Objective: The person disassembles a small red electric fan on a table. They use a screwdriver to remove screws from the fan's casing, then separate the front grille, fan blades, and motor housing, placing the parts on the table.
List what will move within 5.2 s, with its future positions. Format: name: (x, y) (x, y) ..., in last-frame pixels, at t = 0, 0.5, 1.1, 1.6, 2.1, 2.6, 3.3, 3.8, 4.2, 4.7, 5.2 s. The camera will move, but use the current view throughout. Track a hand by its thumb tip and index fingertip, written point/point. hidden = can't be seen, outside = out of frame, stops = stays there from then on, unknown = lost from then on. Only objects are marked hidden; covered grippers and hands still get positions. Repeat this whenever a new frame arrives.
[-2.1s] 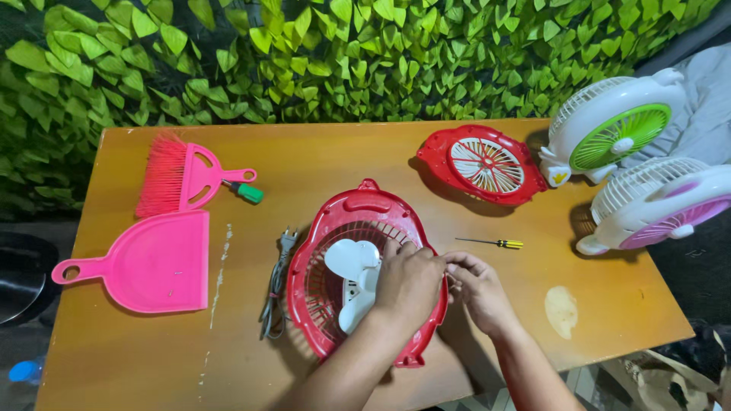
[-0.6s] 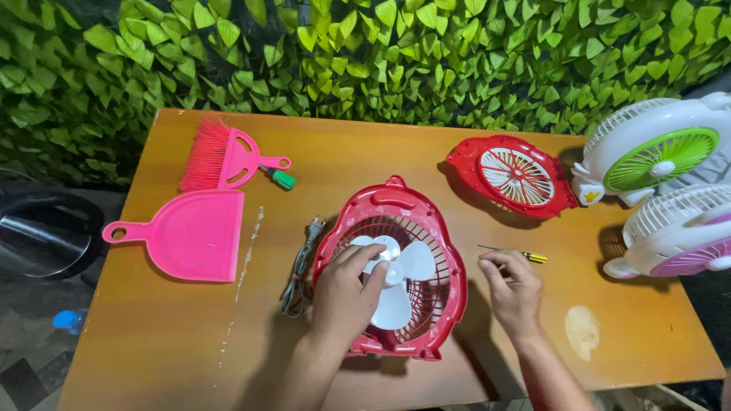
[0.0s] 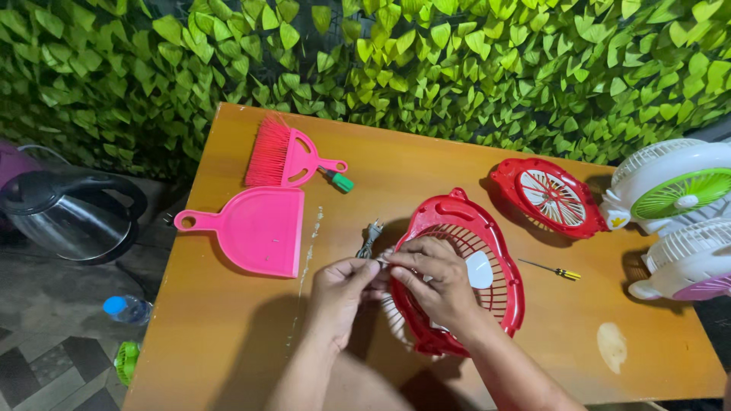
left hand: (373, 265)/(379, 268) (267, 236)/(262, 233) (410, 276)/(409, 268) (427, 342)/(439, 327) (460, 374)/(455, 346) (460, 372)/(453, 349) (487, 358)/(476, 345) (503, 355)/(498, 354) (500, 359)/(494, 364) (499, 360)/(495, 362) (499, 353)/(495, 353)
right hand: (395, 271)/(391, 257) (472, 253)/(470, 243) (519, 281)/(514, 272) (523, 364)/(511, 356) (503, 372)/(504, 356) (507, 367)/(511, 359) (533, 340)/(540, 326) (497, 365)/(485, 362) (496, 364)/(481, 361) (491, 363)/(478, 359) (485, 365)/(474, 364)

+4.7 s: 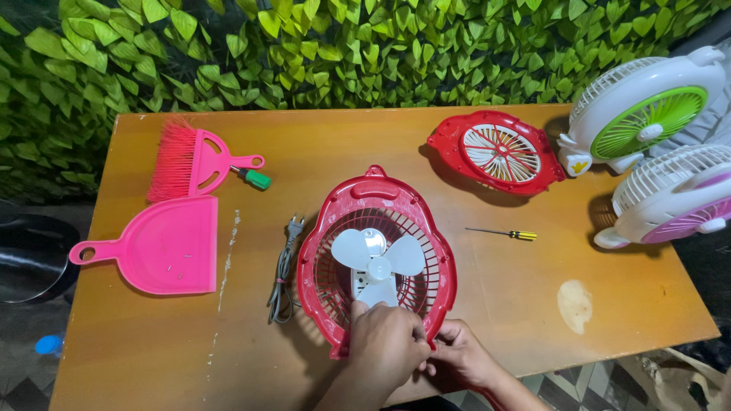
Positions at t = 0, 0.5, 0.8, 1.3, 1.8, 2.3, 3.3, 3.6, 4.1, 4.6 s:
white three-blade fan propeller: (379, 268) (379, 268) (379, 268) (379, 268) (379, 268) (380, 270) (392, 261) (396, 251) (409, 154) (397, 175)
small metal screw: hidden hidden (386, 322) (348, 283) hidden hidden hidden hidden hidden hidden
left hand: (423, 347)/(419, 350) (419, 341)/(417, 341) (403, 319)/(403, 314) (345, 294)/(355, 291) (185, 248)/(183, 252) (298, 269)/(299, 243) (392, 264)/(375, 260) (374, 234)/(378, 240) (379, 277)/(364, 247) (354, 248)/(352, 227)
right hand: (427, 345)/(416, 342) (423, 348)/(413, 347) (456, 306)/(450, 297) (354, 296)/(350, 287) (397, 224)/(391, 213) (398, 284)/(376, 250) (389, 279)/(388, 260) (403, 269)/(399, 246) (411, 168)/(410, 166) (484, 199)/(482, 160)

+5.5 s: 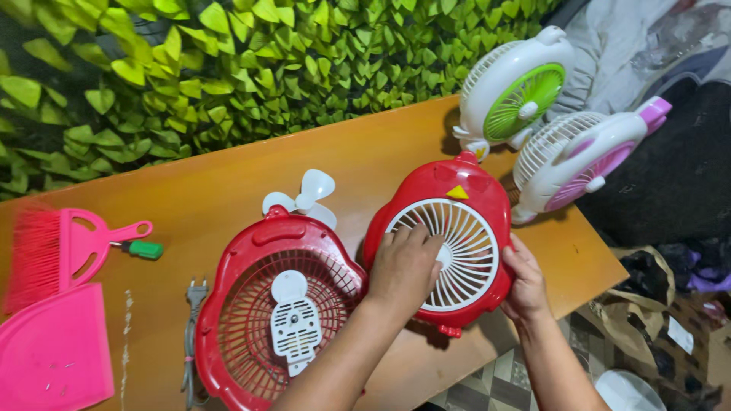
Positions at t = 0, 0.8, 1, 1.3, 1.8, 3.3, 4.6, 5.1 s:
red fan body with white motor: (283, 315) (283, 315) (283, 315) (290, 320) (281, 320) (272, 327) (299, 305) (302, 304)
white three-blade fan propeller: (304, 202) (304, 202) (304, 202) (304, 202) (293, 211) (277, 199) stops
red and white front grille: (441, 249) (422, 175) (392, 169) (387, 174) (367, 181) stops
yellow and black screwdriver: (424, 243) (424, 243) (424, 243) (424, 243) (424, 243) (384, 256) (236, 295) hidden
left hand: (442, 266)/(442, 243) (382, 262)/(370, 240) (311, 276)/(299, 263) (223, 323)/(192, 302) (193, 365)/(167, 330) (253, 333)/(245, 298) (271, 355)/(259, 330) (277, 354)/(262, 326)
right hand: (506, 247)/(490, 225) (486, 179)/(470, 167) (452, 146)/(427, 146) (423, 148)/(431, 145) (316, 225)/(328, 219) (380, 261)/(376, 254) (248, 294)/(245, 284) (235, 274)/(236, 264)

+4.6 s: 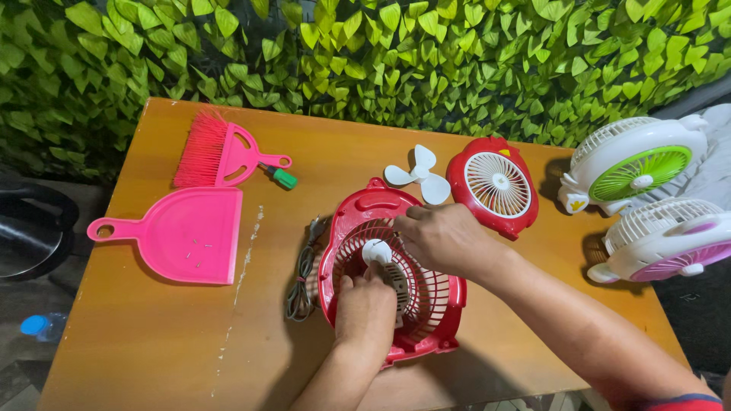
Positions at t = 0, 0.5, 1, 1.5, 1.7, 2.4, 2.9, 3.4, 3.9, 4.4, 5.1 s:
yellow and black screwdriver: (392, 234) hidden hidden hidden hidden hidden hidden hidden hidden (394, 229) (425, 307)
left hand: (378, 302)/(372, 277) (382, 303)/(373, 275) (386, 304)/(377, 280) (380, 298)/(375, 285) (379, 298)/(376, 286) (379, 299)/(376, 287) (379, 301)/(377, 290) (378, 301)/(378, 290) (380, 305)/(376, 288) (382, 311)/(378, 288) (382, 318)/(389, 270)
right hand: (406, 236)/(406, 227) (391, 217)/(394, 210) (382, 221)/(361, 199) (383, 231)/(353, 199) (389, 224)/(355, 199) (388, 227)/(358, 203) (390, 223)/(355, 197) (394, 220)/(360, 195) (395, 226)/(362, 202) (402, 225)/(392, 213) (440, 316)/(437, 306)

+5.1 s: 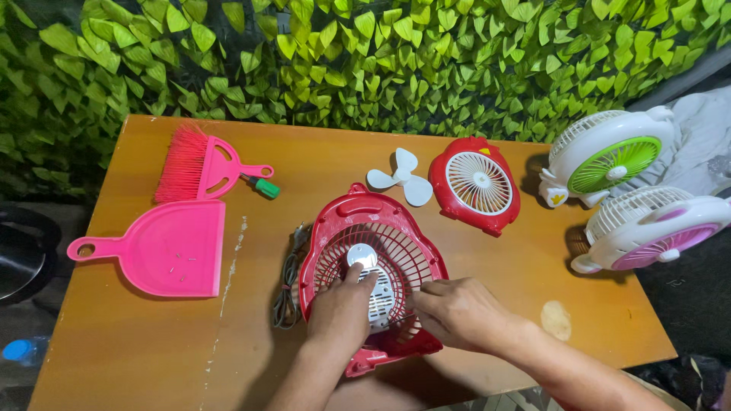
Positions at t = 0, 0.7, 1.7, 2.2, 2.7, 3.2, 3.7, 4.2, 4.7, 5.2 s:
yellow and black screwdriver: (407, 308) hidden hidden hidden hidden hidden hidden hidden (388, 328) (385, 329)
left hand: (368, 322)/(373, 274) (357, 311)/(372, 274) (360, 317)/(374, 276) (359, 319)/(364, 287) (357, 331)/(369, 304) (359, 329)/(370, 308) (370, 336)/(374, 300) (366, 342)/(367, 322) (365, 362)/(358, 331) (363, 365)/(353, 344)
right hand: (422, 316)/(419, 306) (400, 329)/(401, 318) (400, 328)/(381, 298) (402, 323)/(373, 286) (403, 325)/(367, 292) (407, 329)/(366, 297) (421, 349)/(380, 310) (401, 334)/(405, 316) (392, 344)/(401, 326) (386, 340)/(395, 323)

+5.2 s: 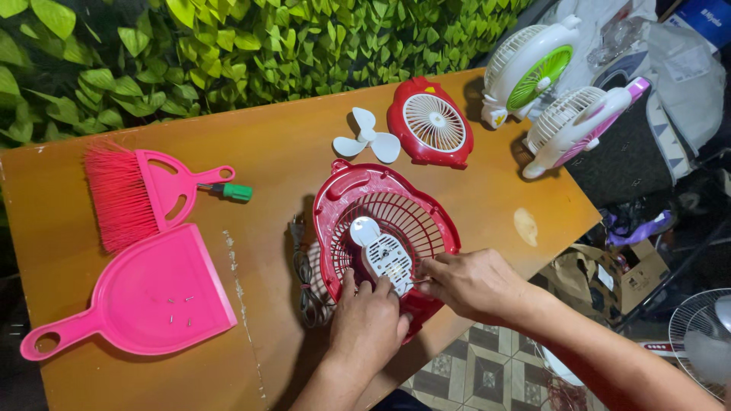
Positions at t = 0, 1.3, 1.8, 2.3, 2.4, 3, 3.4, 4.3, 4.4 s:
left hand: (406, 320)/(386, 306) (404, 318)/(385, 300) (399, 318)/(385, 298) (399, 316)/(382, 297) stops
right hand: (424, 290)/(424, 272) (428, 293)/(422, 279) (424, 294)/(400, 280) (415, 302)/(386, 267) (424, 295)/(378, 272) (427, 292)/(382, 271) (431, 292)/(384, 272) (425, 283)/(383, 261) (430, 288)/(384, 272)

